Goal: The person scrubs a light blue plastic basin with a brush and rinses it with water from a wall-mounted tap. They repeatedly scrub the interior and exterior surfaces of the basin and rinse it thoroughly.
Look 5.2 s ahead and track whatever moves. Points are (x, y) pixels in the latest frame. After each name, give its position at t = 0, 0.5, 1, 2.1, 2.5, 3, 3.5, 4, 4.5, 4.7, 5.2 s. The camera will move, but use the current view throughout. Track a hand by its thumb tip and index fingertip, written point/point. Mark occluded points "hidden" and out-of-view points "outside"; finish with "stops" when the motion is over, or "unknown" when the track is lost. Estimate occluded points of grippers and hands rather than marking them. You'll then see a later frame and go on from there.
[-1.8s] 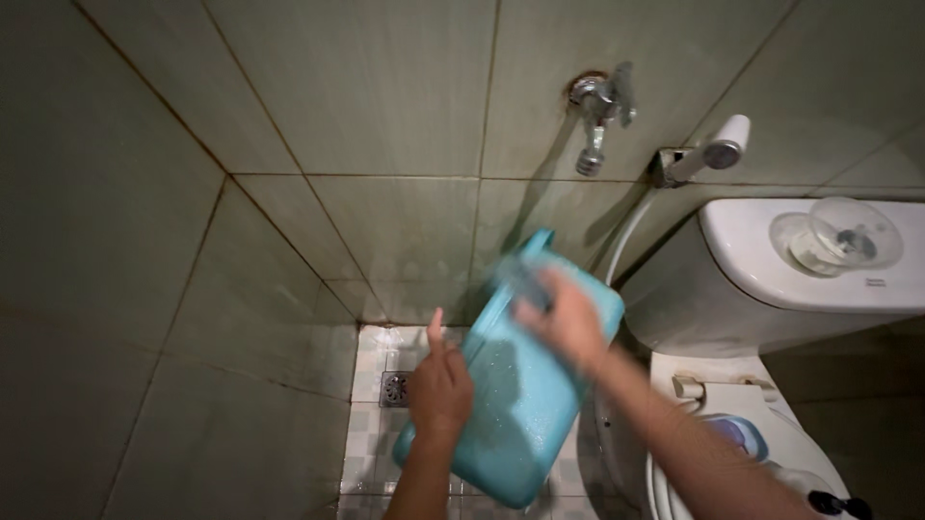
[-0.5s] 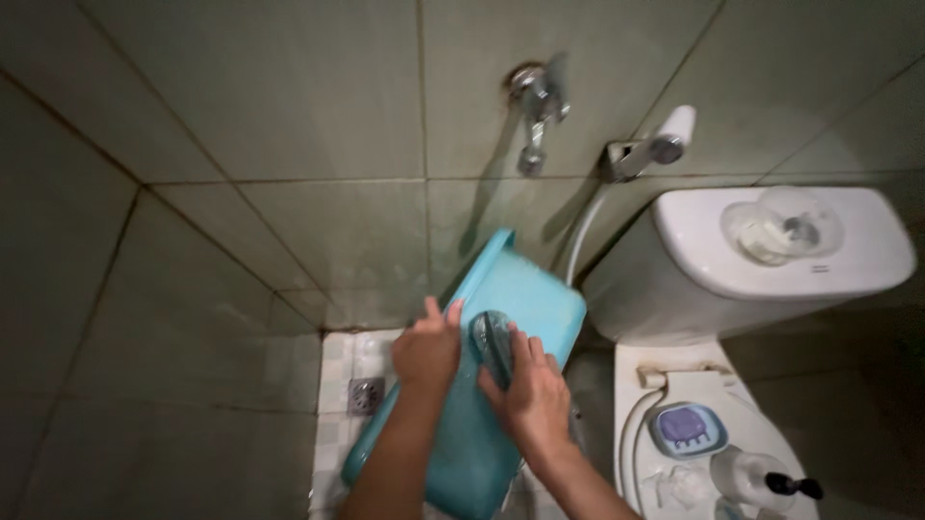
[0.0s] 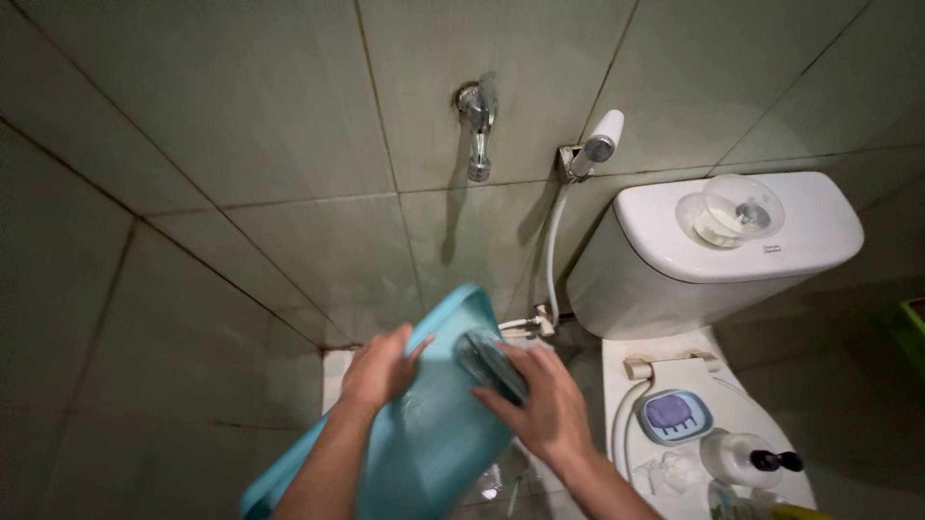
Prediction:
light blue plastic basin: (419, 426) (374, 459) (370, 465) (381, 476) (386, 485) (390, 459) (370, 443) (366, 449) (364, 442) (348, 442) (350, 431)
blue scrub brush: (490, 365) (458, 366) (425, 378) (453, 369) (442, 367) (474, 387) (437, 401) (417, 394) (410, 379) (395, 366) (436, 389)
left hand: (429, 338)/(414, 342) (391, 357)/(381, 357) (378, 367)/(368, 357) (376, 393)/(369, 379) (360, 408)/(357, 398) (340, 404)/(341, 396) (361, 353)/(356, 350) (350, 358)/(345, 360) (331, 363)/(325, 364) (322, 366)/(315, 367) (275, 387)/(268, 397)
right hand: (480, 388)/(500, 345) (446, 396)/(466, 374) (405, 410)/(434, 380) (431, 408)/(455, 384) (420, 375)/(444, 361) (457, 407)/(476, 385) (418, 425)/(439, 387) (403, 427)/(436, 390) (391, 407)/(418, 367) (385, 408)/(411, 373) (421, 396)/(440, 387)

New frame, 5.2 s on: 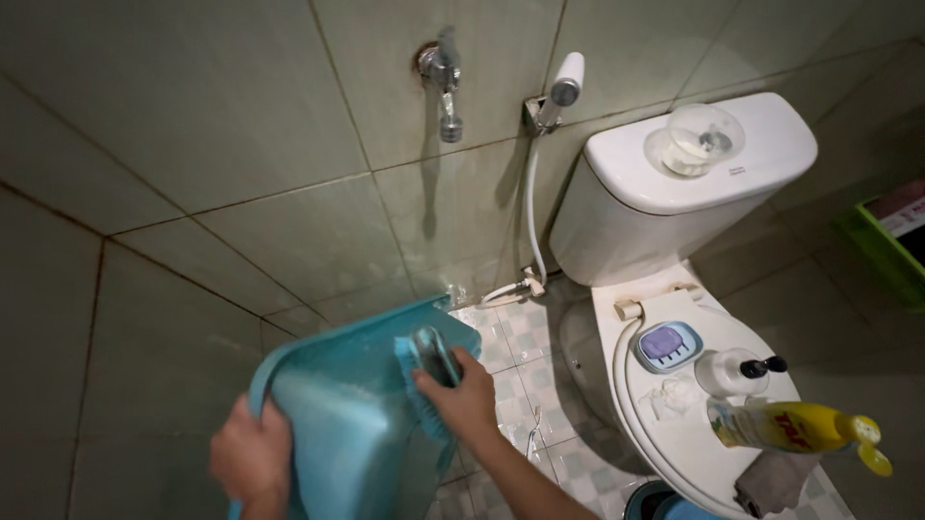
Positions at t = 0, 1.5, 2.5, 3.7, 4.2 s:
light blue plastic basin: (354, 426) (360, 438) (355, 414) (364, 409) (386, 396)
blue scrub brush: (428, 368) (456, 400) (431, 457) (428, 413) (459, 382)
left hand: (272, 396)/(267, 407) (260, 390)/(256, 417) (268, 358)/(256, 381) (292, 320)/(282, 335) (347, 353)/(315, 318)
right hand: (415, 377)/(432, 366) (437, 411)/(453, 387) (421, 452)/(443, 417) (401, 445)/(436, 418) (440, 386)/(468, 368)

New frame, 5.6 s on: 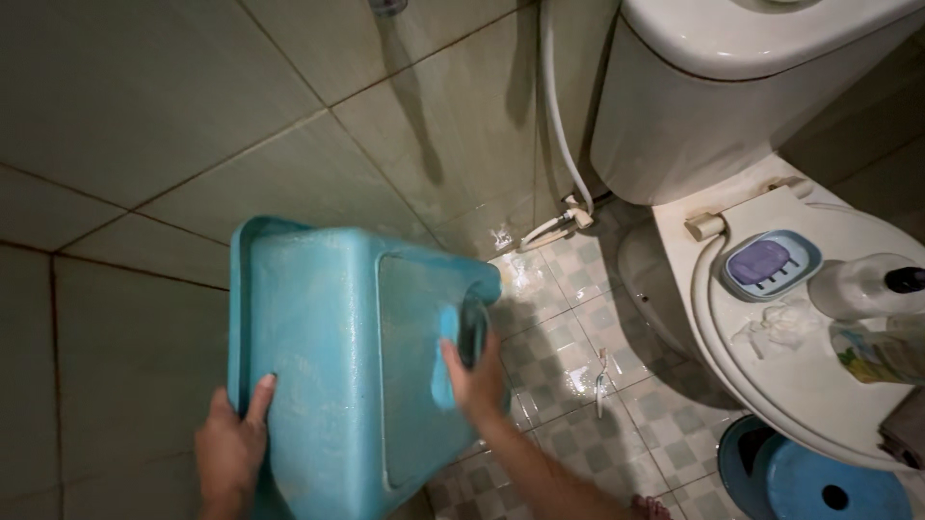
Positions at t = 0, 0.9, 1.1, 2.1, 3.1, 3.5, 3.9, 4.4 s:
light blue plastic basin: (358, 368) (373, 382) (365, 377) (365, 367) (374, 372) (363, 374) stops
blue scrub brush: (464, 344) (388, 340) (399, 309) (381, 339) (448, 302) (372, 308) (361, 283) (401, 284)
left hand: (272, 376)/(248, 402) (282, 414)/(259, 436) (280, 402)/(244, 426) (289, 388)/(244, 414) (302, 394)/(253, 419) (307, 364)/(217, 374) (303, 369)/(216, 374) (308, 378)/(219, 374)
right hand: (437, 348)/(463, 333) (374, 350)/(403, 313) (378, 331)/(405, 305) (357, 345)/(377, 309) (421, 318)/(444, 296) (373, 336)/(396, 288) (356, 298)/(382, 261) (390, 305)/(408, 269)

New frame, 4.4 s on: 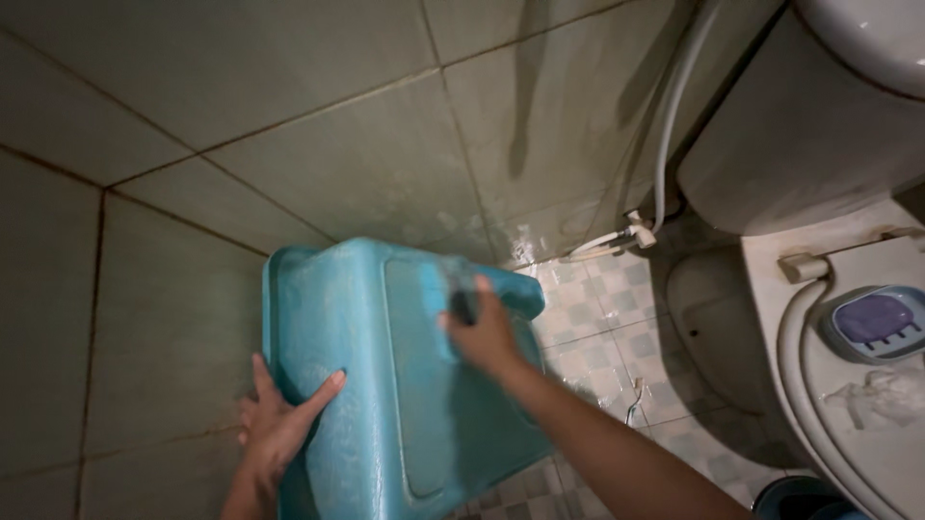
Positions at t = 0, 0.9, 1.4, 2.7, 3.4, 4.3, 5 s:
light blue plastic basin: (393, 383) (398, 380) (398, 381) (507, 339) (556, 358) (565, 337) (537, 317)
blue scrub brush: (455, 295) (438, 317) (437, 336) (543, 361) (536, 198) (599, 203) (584, 314)
left hand: (344, 381)/(248, 360) (347, 383)/(255, 363) (343, 389)/(254, 370) (436, 334)/(418, 359) (478, 327)/(469, 350) (501, 338)/(485, 362) (488, 341)/(468, 359)
right hand: (441, 315)/(464, 279) (421, 347)/(441, 313) (432, 358)/(458, 315) (554, 380)/(554, 301) (534, 256)/(555, 203) (591, 257)/(620, 198) (585, 338)/(616, 274)

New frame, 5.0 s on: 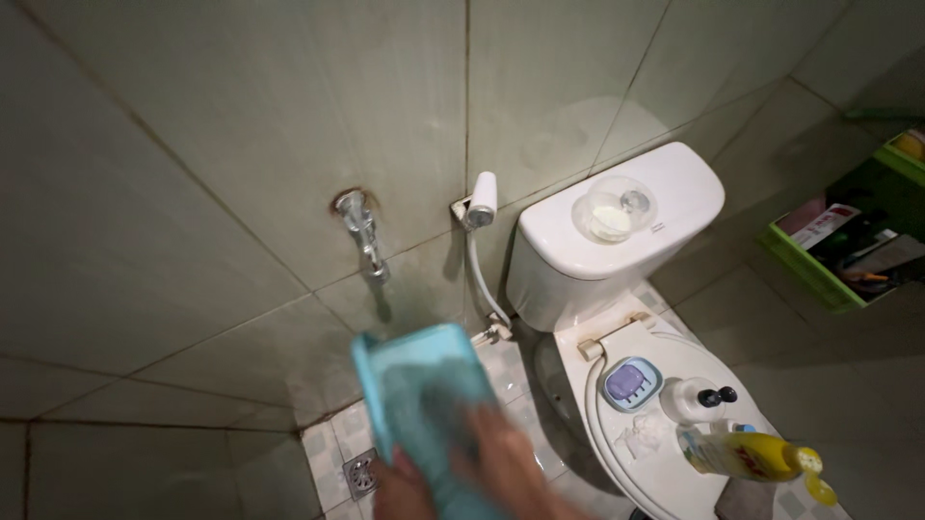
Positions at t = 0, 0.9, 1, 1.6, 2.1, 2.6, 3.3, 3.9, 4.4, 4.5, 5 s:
light blue plastic basin: (434, 419) (415, 441) (399, 444) (436, 432) (442, 431) (426, 440) (431, 456) (430, 464) (428, 471) (433, 467) (425, 461)
blue scrub brush: (451, 422) (451, 362) (480, 426) (431, 452) (538, 388) (474, 410) (480, 423) (484, 430) (485, 445) (442, 479) (434, 488)
left hand: (400, 448)/(387, 466) (382, 458)/(368, 474) (383, 454)/(367, 469) (365, 352)/(343, 375) (379, 374)/(358, 401) (366, 397)/(333, 402) (351, 408)/(338, 412) (352, 418)/(334, 421) (339, 420)/(324, 425) (336, 420)/(321, 426) (321, 418)/(306, 428)
right hand: (455, 438)/(465, 391) (449, 396)/(470, 366) (466, 449)/(486, 404) (439, 489)/(441, 426) (523, 416)/(539, 383) (455, 432)/(472, 384) (461, 447)/(478, 392) (478, 453)/(498, 407) (482, 470)/(498, 415) (459, 510)/(475, 439) (460, 508)/(466, 447)

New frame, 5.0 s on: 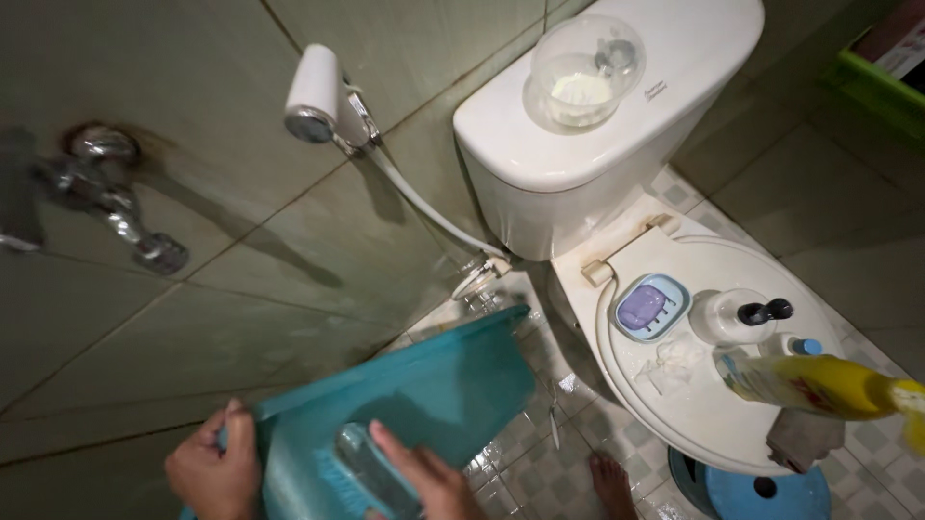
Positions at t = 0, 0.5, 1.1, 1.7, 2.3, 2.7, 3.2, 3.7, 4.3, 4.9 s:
light blue plastic basin: (383, 426) (379, 416) (399, 422) (381, 418) (356, 424) (345, 430) (317, 413) (323, 394) (324, 390) (326, 399)
blue scrub brush: (373, 471) (421, 414) (481, 383) (513, 348) (427, 391) (472, 368) (461, 358) (481, 348) (430, 352) (435, 375)
left hand: (240, 406)/(232, 416) (219, 403)/(220, 411) (212, 402)/(215, 409) (227, 411)/(227, 412) (247, 367)/(237, 377) (284, 353)/(219, 365) (277, 329)/(214, 324) (271, 295)/(208, 301) (270, 293)/(205, 300) (198, 325)/(124, 348)
right hand: (408, 488)/(411, 416) (444, 437)/(454, 371) (483, 399)/(493, 349) (496, 374)/(515, 327) (438, 406)/(452, 348) (449, 400)/(473, 341) (444, 376)/(473, 324) (454, 362)/(483, 318) (427, 376)/(448, 323) (446, 394)/(464, 342)

